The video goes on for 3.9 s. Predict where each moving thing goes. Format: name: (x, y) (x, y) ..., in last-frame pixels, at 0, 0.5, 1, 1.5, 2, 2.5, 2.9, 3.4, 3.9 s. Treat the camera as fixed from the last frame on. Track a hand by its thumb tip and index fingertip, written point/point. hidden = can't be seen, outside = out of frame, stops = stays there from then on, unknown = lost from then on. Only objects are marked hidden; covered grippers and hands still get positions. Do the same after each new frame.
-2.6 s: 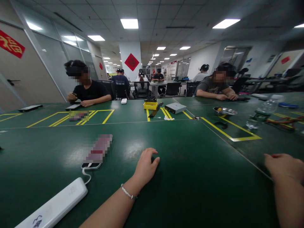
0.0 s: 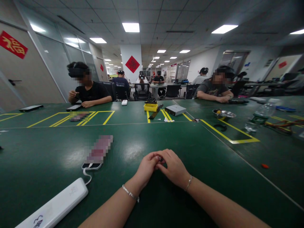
small silver metal connector: (160, 159) (149, 152) (152, 150) (155, 152) (155, 151) (157, 155) (158, 157) (158, 159) (156, 156)
small orange plastic cap: (265, 166) (229, 162) (194, 157) (160, 153) (161, 153) (162, 154) (160, 155) (161, 156) (158, 155)
left hand: (161, 156)/(162, 154) (148, 148)/(153, 147) (152, 151)/(152, 146) (156, 153)/(157, 150) (154, 152)/(156, 153) (158, 157)/(157, 154) (159, 159)/(159, 156) (160, 160)/(159, 158) (158, 158)/(157, 155)

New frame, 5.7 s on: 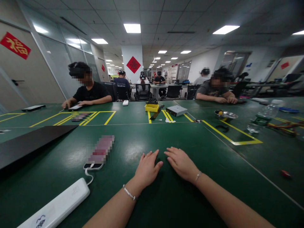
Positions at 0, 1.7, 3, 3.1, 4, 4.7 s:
small silver metal connector: (288, 175) hidden hidden hidden (160, 156) (160, 156)
small orange plastic cap: (284, 172) hidden hidden hidden (164, 156) (165, 156)
right hand: (171, 157)/(166, 151) (252, 155)/(250, 155) (252, 162)/(250, 163) (254, 161)/(250, 163) (164, 156)/(164, 155) (166, 156)/(164, 155)

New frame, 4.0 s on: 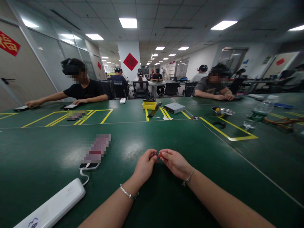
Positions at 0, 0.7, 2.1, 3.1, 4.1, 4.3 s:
small silver metal connector: (157, 154) (156, 154) (157, 155) (163, 149) (251, 162) (270, 164)
small orange plastic cap: (161, 154) (161, 153) (159, 154) (164, 147) (253, 162) (280, 167)
left hand: (156, 157)/(158, 154) (156, 157)/(157, 152) (155, 158)/(158, 156) (158, 160)/(155, 145) (153, 156)/(151, 146) (155, 157)/(154, 145)
right hand: (161, 154)/(161, 153) (163, 153)/(161, 152) (161, 154)/(157, 151) (165, 147)/(164, 144) (243, 145)/(252, 142) (193, 143)/(193, 134)

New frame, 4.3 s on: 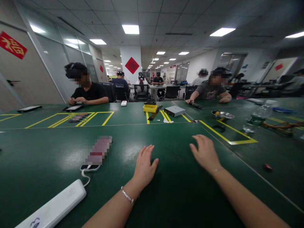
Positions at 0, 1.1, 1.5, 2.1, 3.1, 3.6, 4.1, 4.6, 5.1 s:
small silver metal connector: (269, 168) hidden hidden hidden hidden hidden hidden (155, 155) (155, 156)
small orange plastic cap: (266, 166) (266, 166) (266, 166) (266, 166) hidden hidden hidden hidden (160, 152)
left hand: (156, 160)/(154, 147) (160, 164)/(158, 154) (160, 164)/(159, 155) (162, 162)/(164, 155) (151, 152)/(155, 155) (152, 153)/(157, 156) (155, 155)/(156, 154) (158, 158)/(158, 155) (156, 159)/(157, 155)

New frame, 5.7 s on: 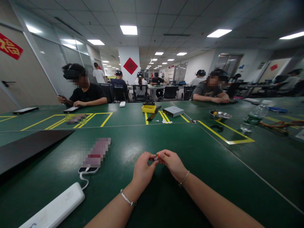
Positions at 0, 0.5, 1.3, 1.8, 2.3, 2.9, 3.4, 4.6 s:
small silver metal connector: (156, 158) (153, 157) (155, 157) (156, 158) hidden hidden (265, 166) hidden
small orange plastic cap: (158, 156) (156, 156) (158, 156) (158, 156) hidden hidden (261, 164) hidden
left hand: (157, 161)/(156, 159) (155, 159)/(154, 159) (154, 158)/(155, 154) (156, 159)/(158, 154) (151, 155)/(149, 145) (150, 157)/(149, 149) (154, 160)/(154, 151) (155, 165)/(158, 157)
right hand: (158, 154)/(158, 155) (158, 155)/(152, 154) (159, 154)/(156, 152) (159, 157)/(156, 155) (195, 136)/(193, 137) (253, 161)/(259, 161) (180, 147)/(178, 139) unknown

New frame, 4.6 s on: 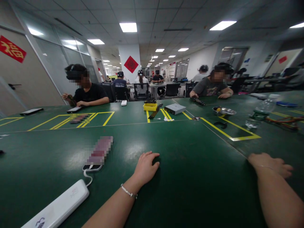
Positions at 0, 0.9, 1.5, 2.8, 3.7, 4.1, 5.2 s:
small silver metal connector: hidden hidden hidden (148, 149) (154, 150) (154, 151) (154, 153)
small orange plastic cap: hidden hidden hidden (240, 145) (162, 153) (160, 154) (162, 151)
left hand: (157, 162)/(159, 154) (157, 160)/(160, 155) (160, 159)/(160, 164) (148, 147)/(150, 148) (154, 153)/(153, 150) (152, 150)/(154, 154) (152, 150)/(155, 155)

